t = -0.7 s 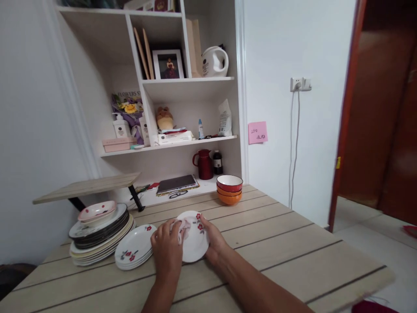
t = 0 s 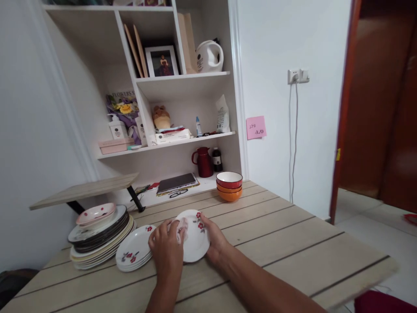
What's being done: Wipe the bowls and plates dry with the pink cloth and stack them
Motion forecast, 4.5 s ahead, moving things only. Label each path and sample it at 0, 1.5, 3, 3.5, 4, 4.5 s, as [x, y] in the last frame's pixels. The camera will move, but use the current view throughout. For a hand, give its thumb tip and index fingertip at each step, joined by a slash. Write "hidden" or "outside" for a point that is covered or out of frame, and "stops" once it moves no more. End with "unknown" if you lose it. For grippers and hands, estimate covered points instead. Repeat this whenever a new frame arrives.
small white plate with red flowers: [192, 236] [191, 252] [190, 241] [188, 242] [192, 232] [188, 244]
pink cloth: [182, 228] [185, 230] [181, 237] [191, 241] [192, 236] [176, 236]
left hand: [180, 229]/[178, 224] [183, 237]/[187, 224] [178, 240]/[180, 231] [187, 241]/[190, 231] [190, 244]/[195, 234] [173, 239]/[175, 231]
right hand: [198, 214]/[189, 219] [193, 218]/[182, 226] [194, 217]/[188, 223] [190, 219]/[184, 227] [198, 213]/[191, 221] [192, 220]/[183, 227]

